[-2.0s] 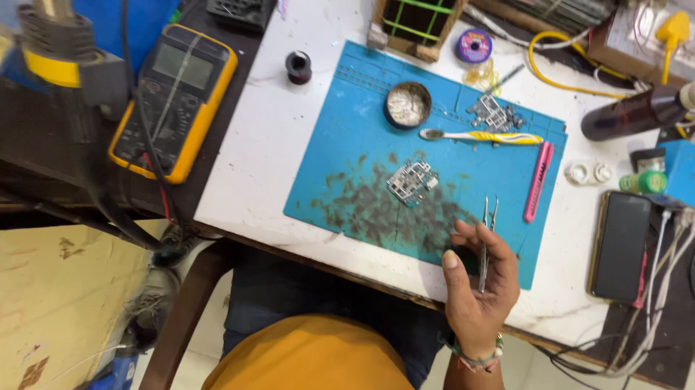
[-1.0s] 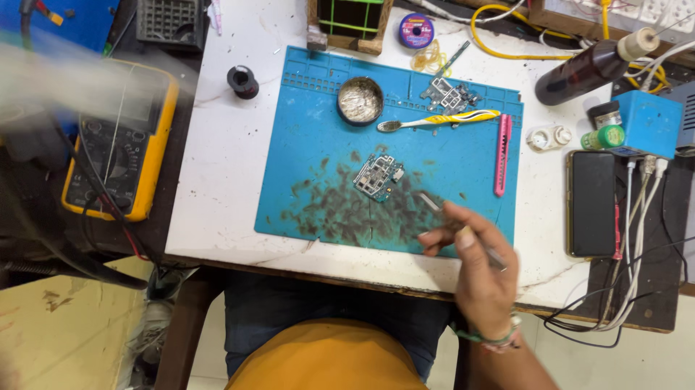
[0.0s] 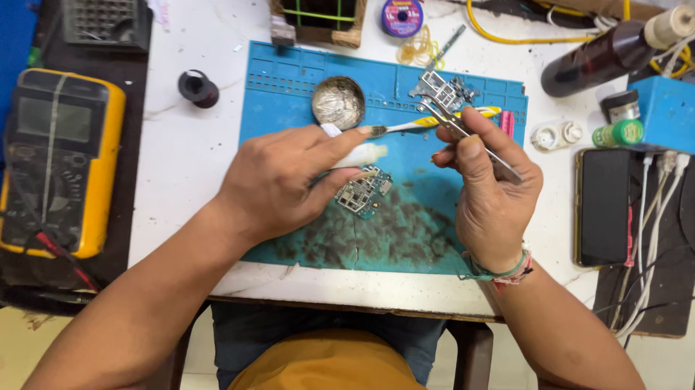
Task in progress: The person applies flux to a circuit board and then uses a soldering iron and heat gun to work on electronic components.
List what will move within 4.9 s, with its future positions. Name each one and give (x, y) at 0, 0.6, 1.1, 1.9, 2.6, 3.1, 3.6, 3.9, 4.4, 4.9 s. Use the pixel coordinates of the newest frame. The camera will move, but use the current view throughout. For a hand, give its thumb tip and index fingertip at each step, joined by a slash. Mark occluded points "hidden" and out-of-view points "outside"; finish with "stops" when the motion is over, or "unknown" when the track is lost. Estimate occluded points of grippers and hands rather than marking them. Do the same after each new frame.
metal curved tweezers: (469, 139) (447, 158) (442, 161) (451, 163) (434, 166) (425, 173) (410, 177) (406, 178) stops
white and green flux syringe: (345, 157) (336, 153) (337, 155) (321, 146) (295, 117) (236, 132) stops
left hand: (359, 174)/(368, 130) (351, 163)/(342, 141) (353, 163)/(346, 143) (329, 155)/(325, 132) (312, 153)/(317, 122) (290, 147)/(303, 128) (341, 212)/(327, 178) (338, 212)/(325, 182) stops
right hand: (470, 143)/(468, 112) (449, 166)/(445, 153) (439, 168)/(435, 155) (443, 161)/(441, 154) (420, 165)/(421, 160) (407, 175)/(407, 170) (392, 183)/(392, 173) stops

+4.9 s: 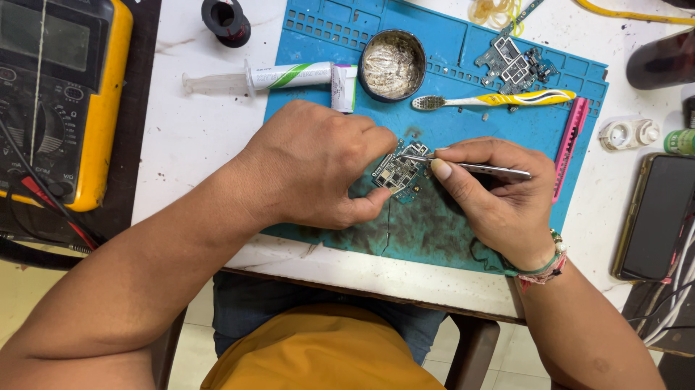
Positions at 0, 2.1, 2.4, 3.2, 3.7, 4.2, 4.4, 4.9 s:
metal curved tweezers: (465, 167) (513, 130) stops
green soldering iron: hidden hidden outside (508, 197) (502, 187) (502, 178) (478, 149) (476, 136)
small phone circuit board: (402, 169) (417, 206) (417, 206) (415, 176) (419, 172) (400, 178) (378, 169) (379, 182)
left hand: (382, 193)/(367, 159) (399, 184)/(402, 155) (404, 137)/(408, 116) (376, 199)/(397, 144) (380, 197)/(402, 143) (366, 203)/(393, 151) (348, 194)/(373, 143) (348, 204)/(372, 154)
right hand: (440, 168)/(442, 157) outside outside (482, 174)/(476, 182) (477, 165)/(471, 172) (471, 152)/(462, 158) (463, 136)/(458, 145) (468, 130)/(464, 141)

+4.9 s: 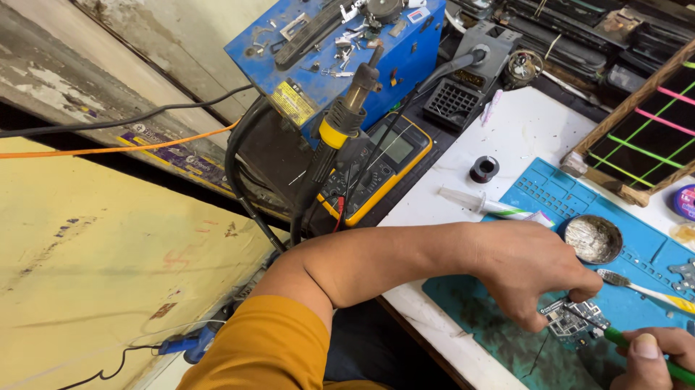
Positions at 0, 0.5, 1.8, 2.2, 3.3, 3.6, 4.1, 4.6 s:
green soldering iron: (652, 353) (647, 344) outside outside stops
small phone circuit board: (573, 320) (567, 311) (603, 334) stops
left hand: (533, 322)/(571, 298) (527, 317)/(563, 291) (562, 334)/(591, 308) stops
right hand: (645, 341)/(633, 352) (638, 335)/(623, 343) (664, 358)/(658, 367) (663, 357)/(657, 366) stops

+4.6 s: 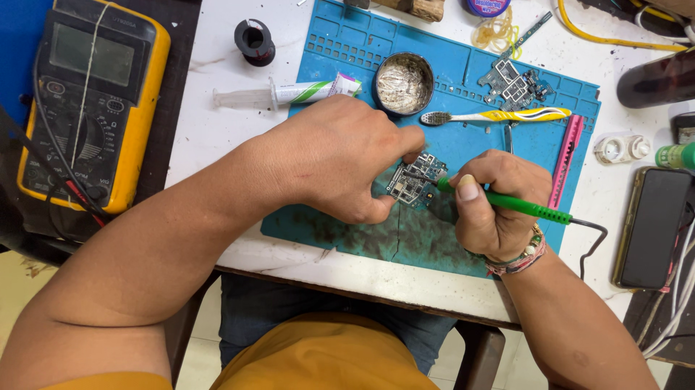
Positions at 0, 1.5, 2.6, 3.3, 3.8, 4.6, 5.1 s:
right hand: (468, 174)/(466, 184) (464, 175)/(465, 184) (474, 184)/(473, 186) (458, 183)/(459, 187) stops

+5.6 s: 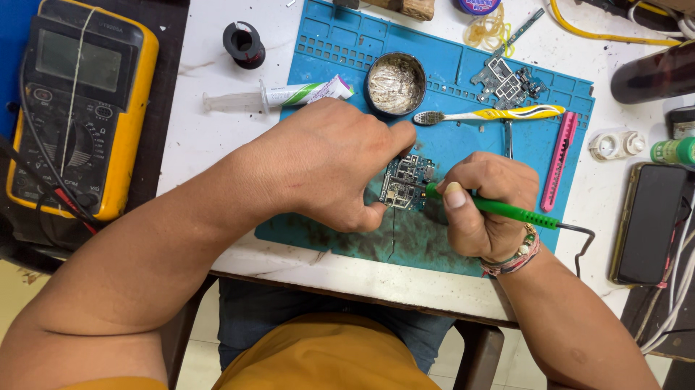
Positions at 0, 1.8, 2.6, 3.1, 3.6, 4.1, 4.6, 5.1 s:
green soldering iron: (480, 204) (481, 203) (479, 206) (473, 213) (467, 219) (467, 219) (467, 220) (461, 222)
right hand: (452, 181)/(453, 187) (454, 182)/(454, 187) (452, 183)/(453, 189) (443, 188)/(446, 195) (438, 192)/(442, 198) stops

